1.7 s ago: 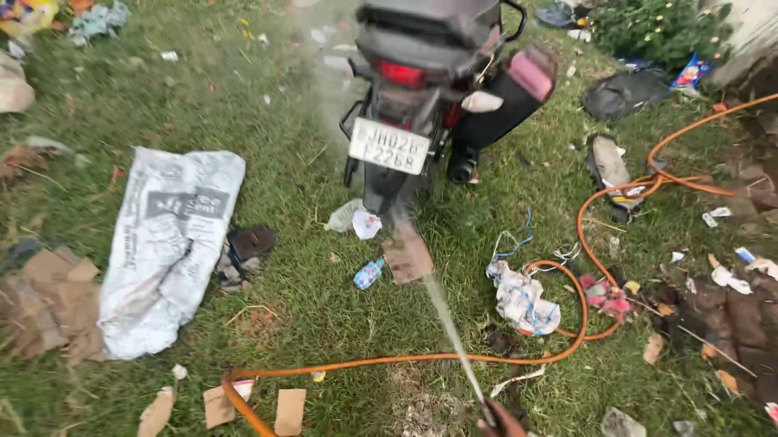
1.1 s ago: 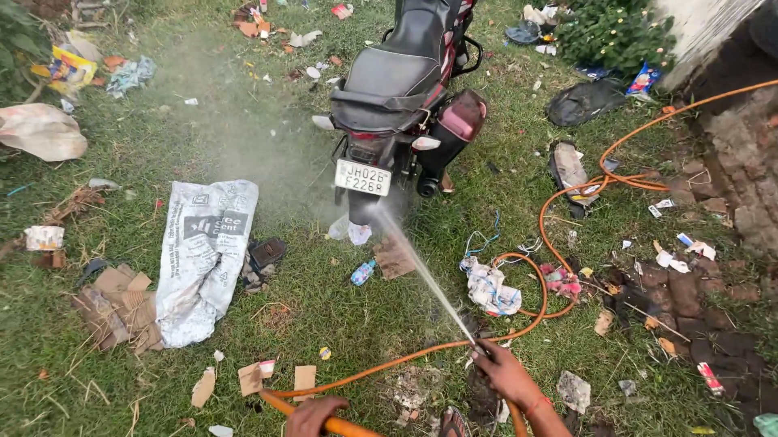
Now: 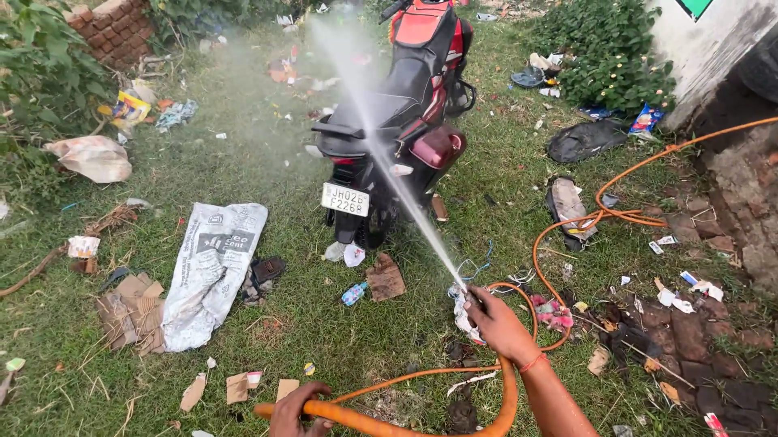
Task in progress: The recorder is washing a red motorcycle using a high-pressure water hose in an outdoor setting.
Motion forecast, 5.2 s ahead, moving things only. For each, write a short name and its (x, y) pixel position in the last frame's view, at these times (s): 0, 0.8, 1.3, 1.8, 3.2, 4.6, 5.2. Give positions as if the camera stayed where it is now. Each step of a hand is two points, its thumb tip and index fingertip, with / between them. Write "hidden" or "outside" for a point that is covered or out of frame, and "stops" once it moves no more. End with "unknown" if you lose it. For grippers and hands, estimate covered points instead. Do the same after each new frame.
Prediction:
orange water hose with nozzle: (507, 410) (470, 405) (428, 353) (464, 377) (614, 424) outside outside
left hand: (332, 415)/(326, 391) (308, 418)/(313, 400) unknown
right hand: (463, 308)/(465, 294) (427, 287)/(437, 258) (483, 297)/(433, 242) (424, 281)/(422, 258) (523, 251)/(509, 245) (479, 301)/(470, 293) (530, 303)/(517, 286)

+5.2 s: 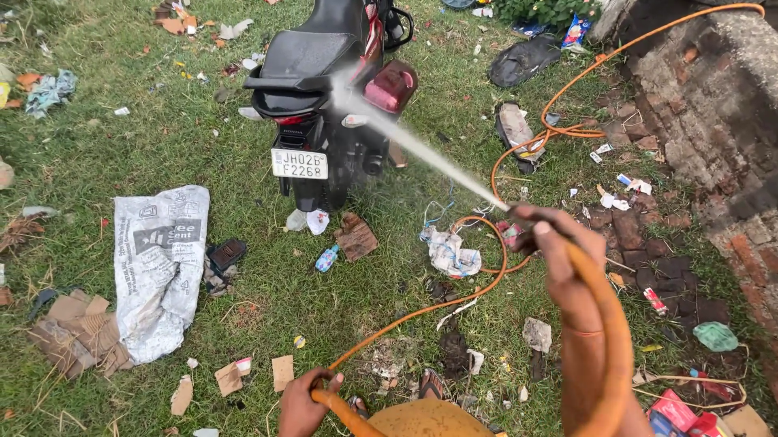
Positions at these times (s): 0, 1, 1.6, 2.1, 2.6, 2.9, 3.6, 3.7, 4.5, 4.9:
orange water hose with nozzle: (617, 376) (551, 392) (534, 422) (520, 430) outside outside (723, 335) (730, 305) (679, 175) (704, 176)
left hand: (342, 379)/(330, 383) (330, 379)/(321, 386) (329, 386)/(321, 394) (333, 388)/(326, 393) (357, 371)/(345, 370) (424, 329)/(406, 327) (522, 265)/(505, 267) (528, 255)/(512, 258) (591, 202)/(574, 202) (598, 215)/(578, 221)
right hand: (536, 227)/(519, 213) (480, 232)/(466, 225) (476, 259)/(461, 251) (483, 258)/(469, 251) (554, 295)/(536, 288) (620, 310)/(602, 302) (693, 198)/(668, 199) (686, 185)/(663, 186) (643, 120)/(627, 123) (636, 111)/(622, 115)

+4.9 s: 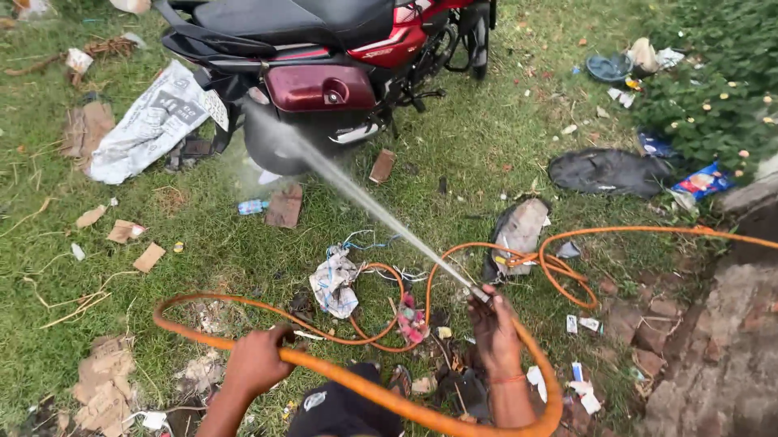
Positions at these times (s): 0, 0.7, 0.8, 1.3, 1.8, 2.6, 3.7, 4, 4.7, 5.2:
orange water hose with nozzle: (462, 429) (515, 369) (500, 376) (336, 394) (346, 349) (314, 341) (314, 336) (314, 340) (316, 337) (314, 330)
left hand: (305, 346)/(293, 334) (243, 387)/(232, 379) (235, 406)/(222, 396) unknown
right hand: (500, 296)/(487, 288) (478, 270)/(469, 259) (458, 265)/(451, 253) (321, 286)/(319, 266) (300, 291)/(298, 275) (320, 285)/(317, 278) (315, 280)/(310, 275) (311, 284)/(307, 280) (316, 278)/(312, 271) (319, 287)/(308, 269)

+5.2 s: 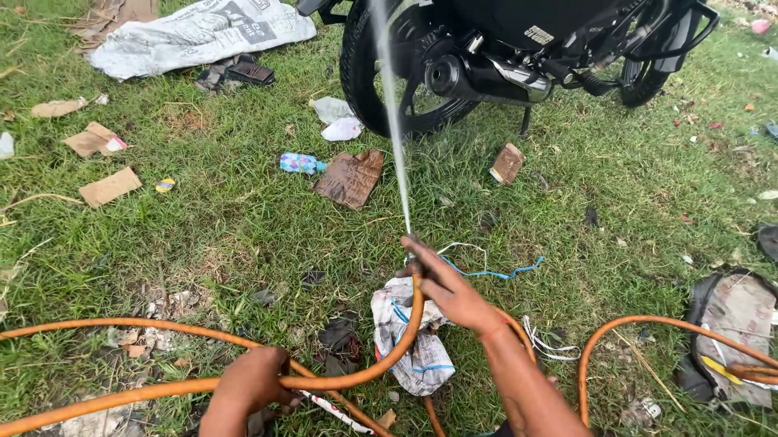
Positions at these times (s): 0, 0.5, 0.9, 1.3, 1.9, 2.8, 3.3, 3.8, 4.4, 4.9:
orange water hose with nozzle: (371, 373) (380, 353) (383, 358) (384, 363) (389, 353) (387, 354) (386, 365) (382, 339) (389, 346) (389, 350)
left hand: (293, 404)/(283, 374) (318, 369)/(312, 347) (327, 375)/(317, 355) (326, 380)/(317, 360) (332, 373)/(329, 347) (329, 375)/(328, 347) (329, 379)/(329, 348) (246, 347)/(236, 310) (268, 350)/(264, 307) (274, 348)/(267, 309)
right hand: (413, 281)/(402, 235) (428, 233)/(434, 210) (420, 236)/(424, 214) (410, 244)/(410, 223) (431, 231)/(435, 210) (420, 236)/(423, 216) (414, 244)/(415, 223) (444, 223)/(449, 204) (443, 229)/(447, 212) (441, 231)/(443, 215)

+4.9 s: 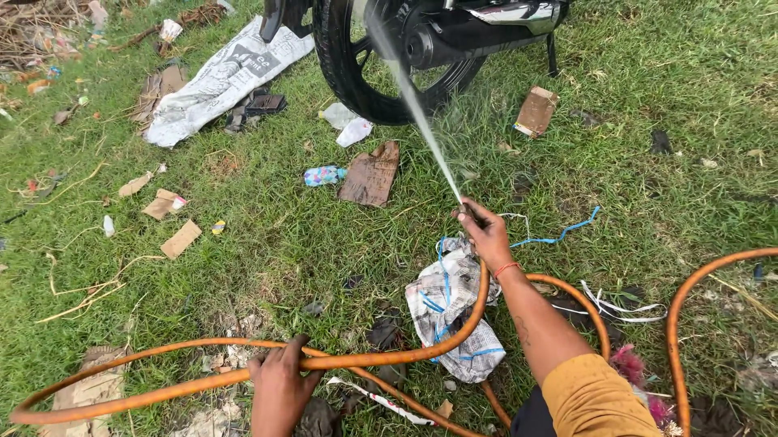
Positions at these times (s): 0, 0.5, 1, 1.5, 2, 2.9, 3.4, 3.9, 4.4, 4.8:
right hand: (461, 215)/(461, 197) (458, 217)/(458, 199) (451, 226)/(449, 207) (449, 232)/(447, 214) (449, 235)/(446, 215) (461, 214)/(461, 196) (463, 213)/(463, 195) (457, 212)/(456, 195) (448, 222)/(445, 205) (446, 228)/(442, 211)

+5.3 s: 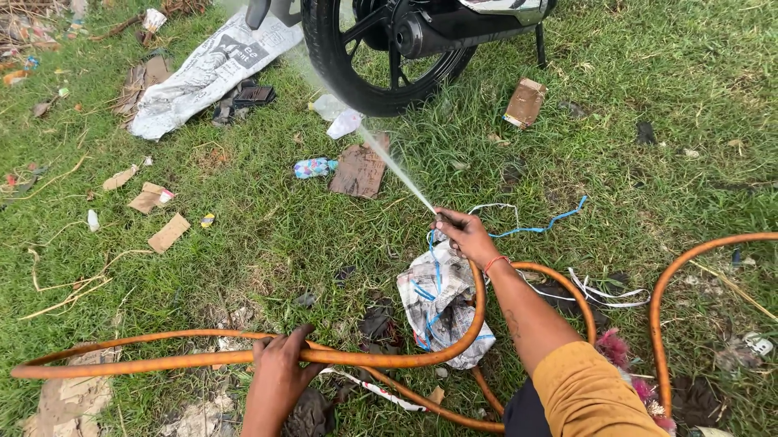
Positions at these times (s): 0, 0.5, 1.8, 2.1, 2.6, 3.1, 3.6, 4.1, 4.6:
orange water hose with nozzle: (428, 358) (421, 357) (415, 354) (413, 356) (381, 382) (420, 403) (387, 413) (390, 404) (392, 408)
left hand: (320, 364)/(312, 325) (314, 364)/(304, 325) (295, 369)/(284, 327) (292, 371)/(280, 328) (238, 383)/(198, 351) (227, 387)/(187, 354) (224, 384)/(186, 352) (232, 376)/(188, 352) (231, 373)/(187, 351)
right hand: (439, 226)/(434, 209) (442, 218)/(440, 200) (439, 208)/(438, 192) (438, 209)/(437, 192) (418, 215)/(417, 200) (415, 251)/(411, 236) (421, 246)/(418, 234) (425, 240)/(421, 232) (425, 249)/(421, 242)

